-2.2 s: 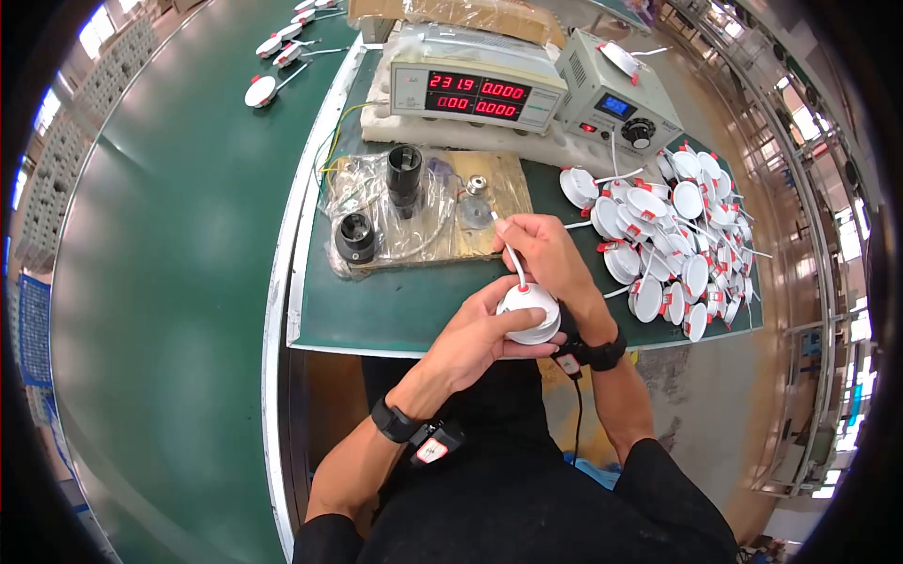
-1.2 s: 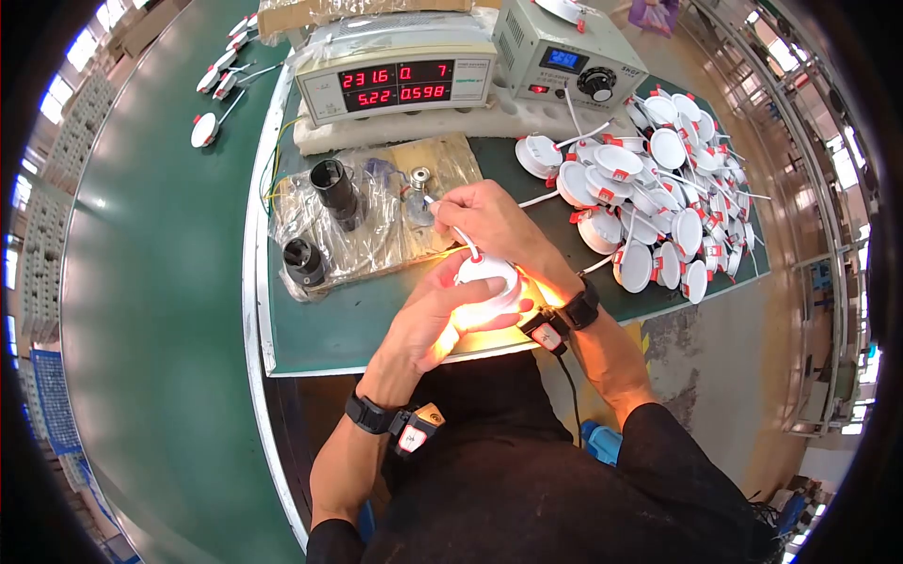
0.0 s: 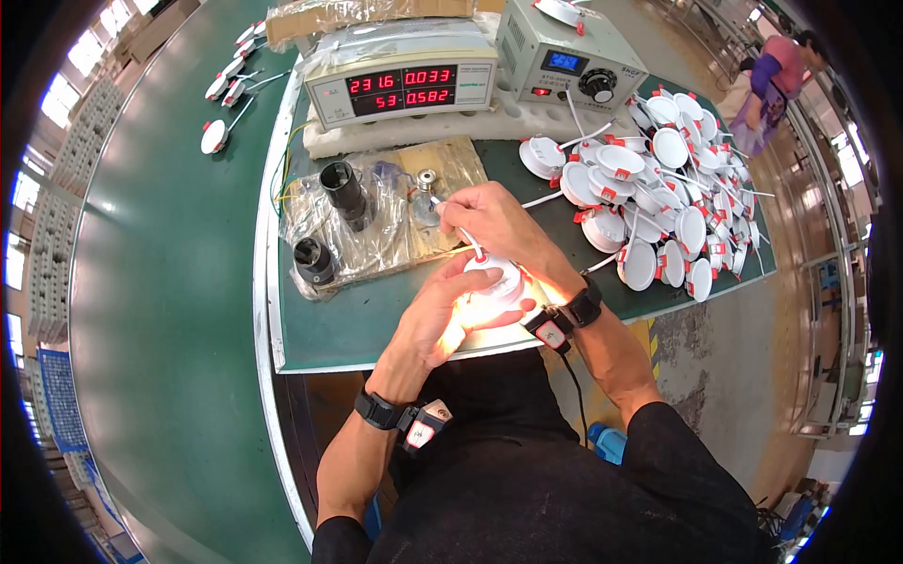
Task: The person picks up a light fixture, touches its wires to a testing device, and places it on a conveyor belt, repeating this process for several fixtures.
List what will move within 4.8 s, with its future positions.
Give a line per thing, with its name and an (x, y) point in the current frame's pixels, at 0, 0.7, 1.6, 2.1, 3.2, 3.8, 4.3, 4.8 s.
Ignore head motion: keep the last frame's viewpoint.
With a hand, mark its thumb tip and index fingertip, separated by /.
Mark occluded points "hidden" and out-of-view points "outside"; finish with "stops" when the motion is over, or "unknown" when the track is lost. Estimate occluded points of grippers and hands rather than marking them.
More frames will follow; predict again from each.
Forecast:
white round downlight with red clips: (492, 283) (492, 284) (492, 285) (480, 299) hidden hidden outside outside
white round downlight with red clips: (214, 137) (214, 137) (214, 137) (214, 137) (214, 131) (394, 414) (513, 435) (498, 404)
left hand: (497, 271)/(505, 258) (501, 277)/(508, 258) (507, 278)/(510, 258) (481, 270)/(492, 268) (219, 147)/(206, 126) (403, 403)/(413, 378) (395, 349)/(389, 313) (385, 289)/(423, 306)
right hand: (447, 214)/(453, 233) (448, 215)/(454, 232) (447, 215)/(453, 231) (449, 216)/(449, 228) (524, 254)/(519, 268) (377, 335)/(355, 301) (456, 367)/(440, 357) (450, 338)/(451, 356)

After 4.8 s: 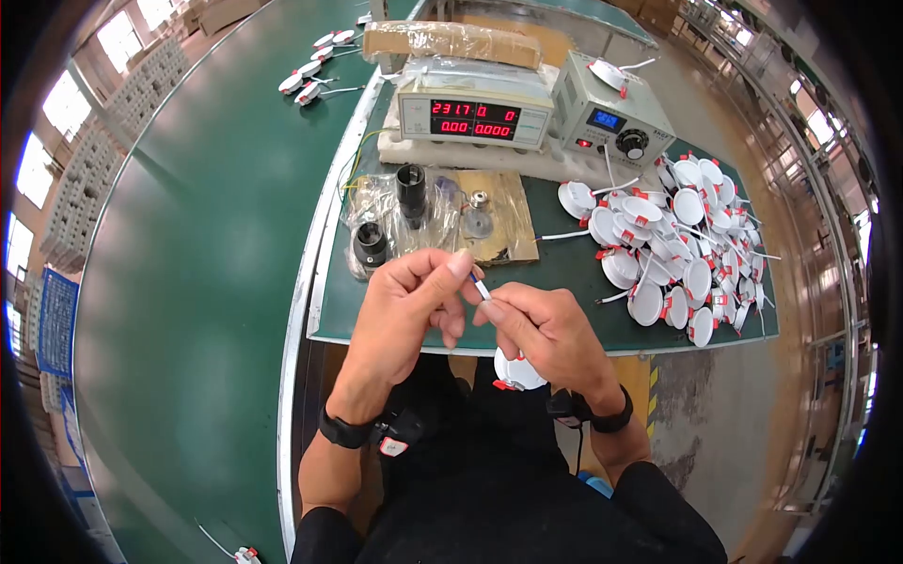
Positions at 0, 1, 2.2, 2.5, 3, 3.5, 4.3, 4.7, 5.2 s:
white round downlight with red clips: (521, 364) (505, 327) (516, 302) stops
left hand: (453, 252)/(475, 277) (524, 334)/(514, 293) (528, 293)/(532, 280) (523, 286)/(527, 273) (525, 289)/(530, 274) (526, 290)/(531, 277) (522, 288)/(528, 275) (529, 289)/(533, 277) (530, 290)/(531, 279)
right hand: (492, 304)/(486, 326) (505, 237)/(493, 258) (492, 227)/(498, 249) stops

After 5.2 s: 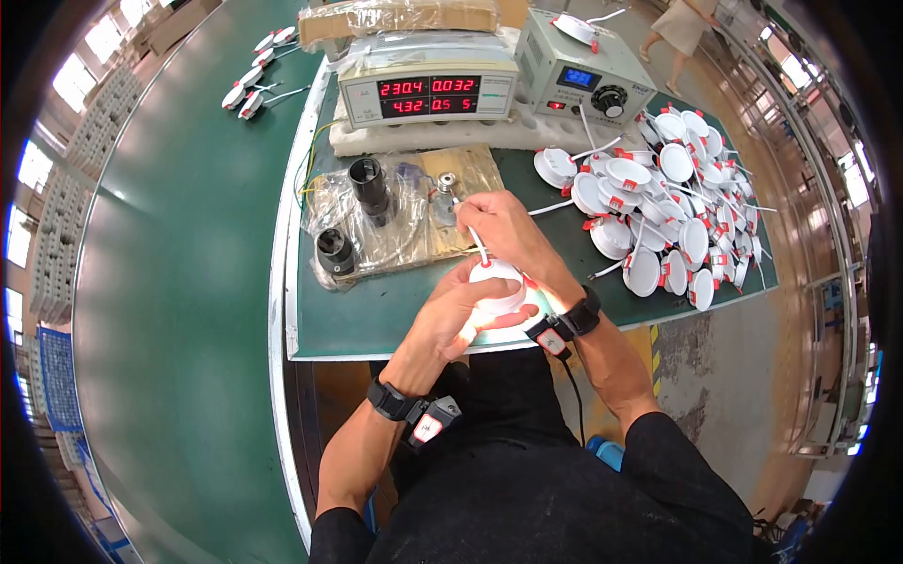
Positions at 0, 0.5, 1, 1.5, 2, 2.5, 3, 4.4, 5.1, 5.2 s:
white round downlight with red clips: (497, 288) (497, 287) (499, 288) (499, 288) (499, 289) (499, 289) (357, 403) hidden hidden outside
white round downlight with red clips: (251, 104) (251, 104) (251, 104) (251, 104) (251, 104) (251, 104) (251, 104) (253, 117) (259, 341) (256, 367)
white round downlight with red clips: (234, 97) (234, 97) (234, 97) (234, 97) (234, 97) (234, 97) (234, 97) (229, 103) (205, 294) (205, 294)
white round downlight with red clips: (251, 78) (251, 78) (251, 78) (251, 78) (251, 78) (251, 78) (251, 78) (247, 74) (225, 231) (225, 231)
left hand: (515, 282)/(514, 266) (513, 284)/(514, 265) (516, 283)/(516, 266) (515, 287)/(515, 265) (512, 289)/(515, 265) (502, 266)/(513, 259) (412, 314)/(419, 309) (278, 88)/(258, 75) (270, 335)/(247, 314) (264, 364)/(248, 345)
right hand: (462, 210)/(471, 234) (463, 212)/(472, 233) (464, 212)/(472, 233) (464, 213)/(468, 231) (464, 214)/(468, 232) (465, 215)/(468, 230) (479, 208)/(484, 224) (564, 268)/(571, 271) (564, 278)/(564, 282) (553, 285)/(550, 289)

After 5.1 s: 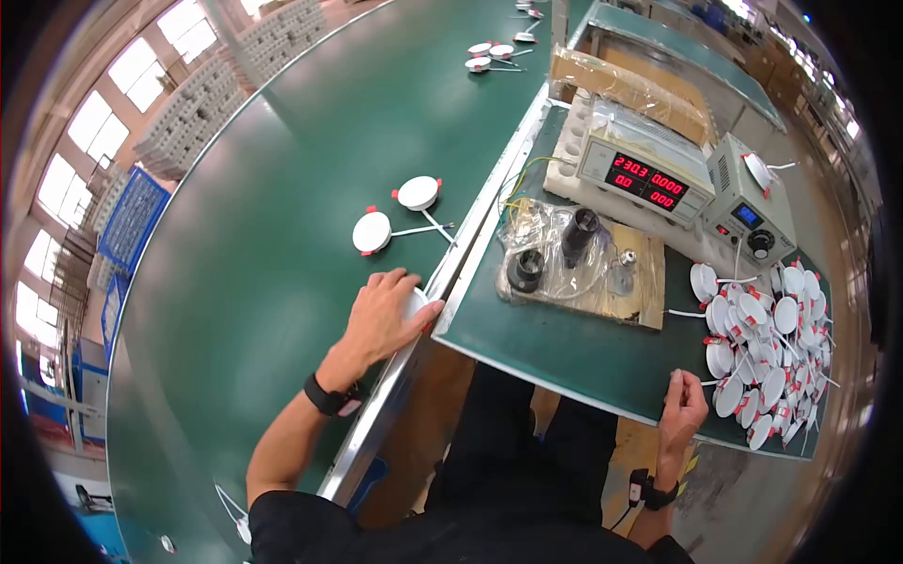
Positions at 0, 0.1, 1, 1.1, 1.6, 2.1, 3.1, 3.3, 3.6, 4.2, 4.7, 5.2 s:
white round downlight with red clips: (413, 306) (397, 326) (670, 493) (675, 496) (633, 441) (615, 394) (636, 363) (634, 365) (626, 362) stops
left hand: (432, 307)/(416, 278) (412, 328)/(401, 305) (700, 409)/(694, 417) (703, 410)/(699, 427) (650, 370)/(655, 375) (619, 377)/(631, 360) (654, 358)/(660, 345) (651, 359)/(658, 345) (647, 357)/(652, 343) (650, 357)/(654, 349) (647, 349)/(651, 346) (649, 358)/(655, 348)
right hand: (679, 374)/(675, 378) (672, 375)/(667, 378) (688, 453)/(685, 448) (695, 457)/(690, 452) (666, 387)/(651, 403) (646, 306)/(632, 324) (634, 285)/(632, 306) stops

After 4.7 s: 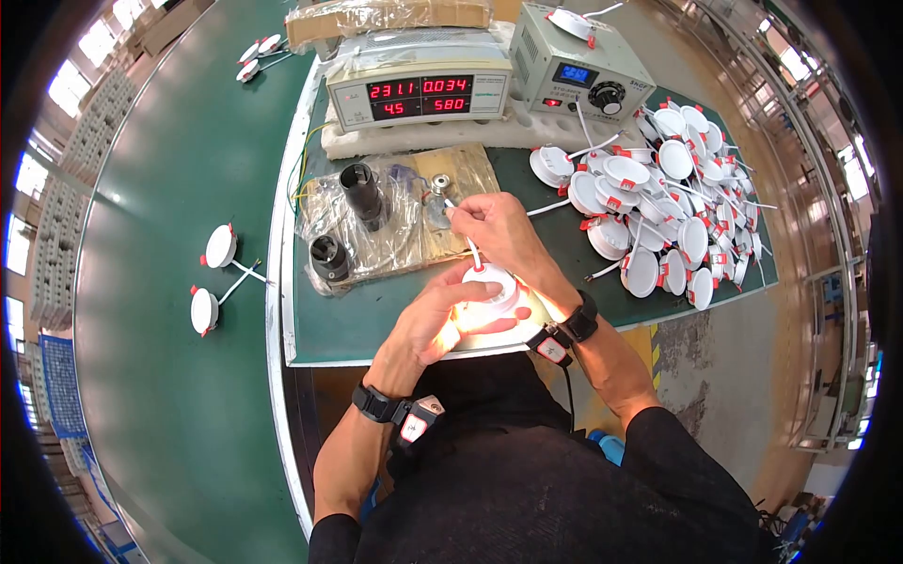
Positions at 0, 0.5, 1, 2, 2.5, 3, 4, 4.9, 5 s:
white round downlight with red clips: (488, 290) (490, 291) (491, 292) (357, 359) outside outside outside outside hidden
white round downlight with red clips: (203, 310) (203, 310) (203, 310) (203, 310) (203, 310) (211, 345) (508, 384) (497, 310) (500, 307)
white round downlight with red clips: (220, 245) (220, 245) (220, 245) (220, 245) (220, 245) (204, 254) (217, 264) stops
left hand: (493, 281)/(506, 271) (501, 290)/(510, 271) (504, 284)/(510, 275) (327, 357)/(331, 353) (223, 510)/(194, 504) (213, 347)/(201, 330) (423, 311)/(444, 322) (495, 300)/(509, 284) (488, 301)/(508, 281)
right hand: (454, 213)/(464, 232) (456, 213)/(467, 231) (454, 213)/(464, 231) (488, 206)/(483, 219) (481, 217)/(482, 232) (488, 278)/(486, 285) (472, 344)/(463, 344) (455, 215)/(453, 242) (456, 215)/(457, 240)

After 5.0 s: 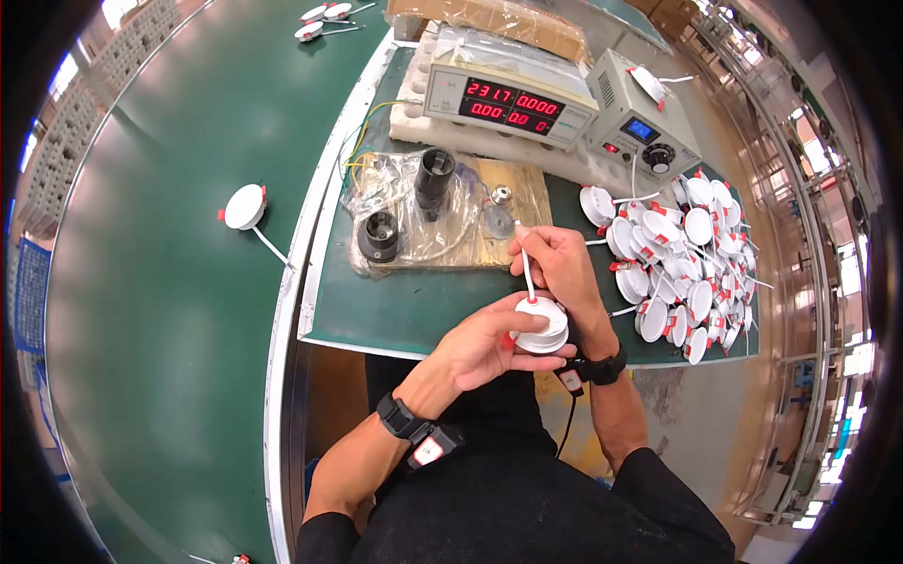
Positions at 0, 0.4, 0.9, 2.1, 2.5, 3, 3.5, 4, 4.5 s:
white round downlight with red clips: (539, 324) (536, 315) (530, 310) (528, 311) (528, 311) (527, 309) (529, 309) (528, 307) (418, 342)
left hand: (544, 315)/(557, 301) (549, 307)/(557, 292) (546, 306)/(552, 292) (549, 301)/(554, 292) (548, 306)/(553, 293) (549, 309)/(553, 295) (554, 306)/(555, 297) (554, 306)/(557, 297) (420, 320)/(416, 316)

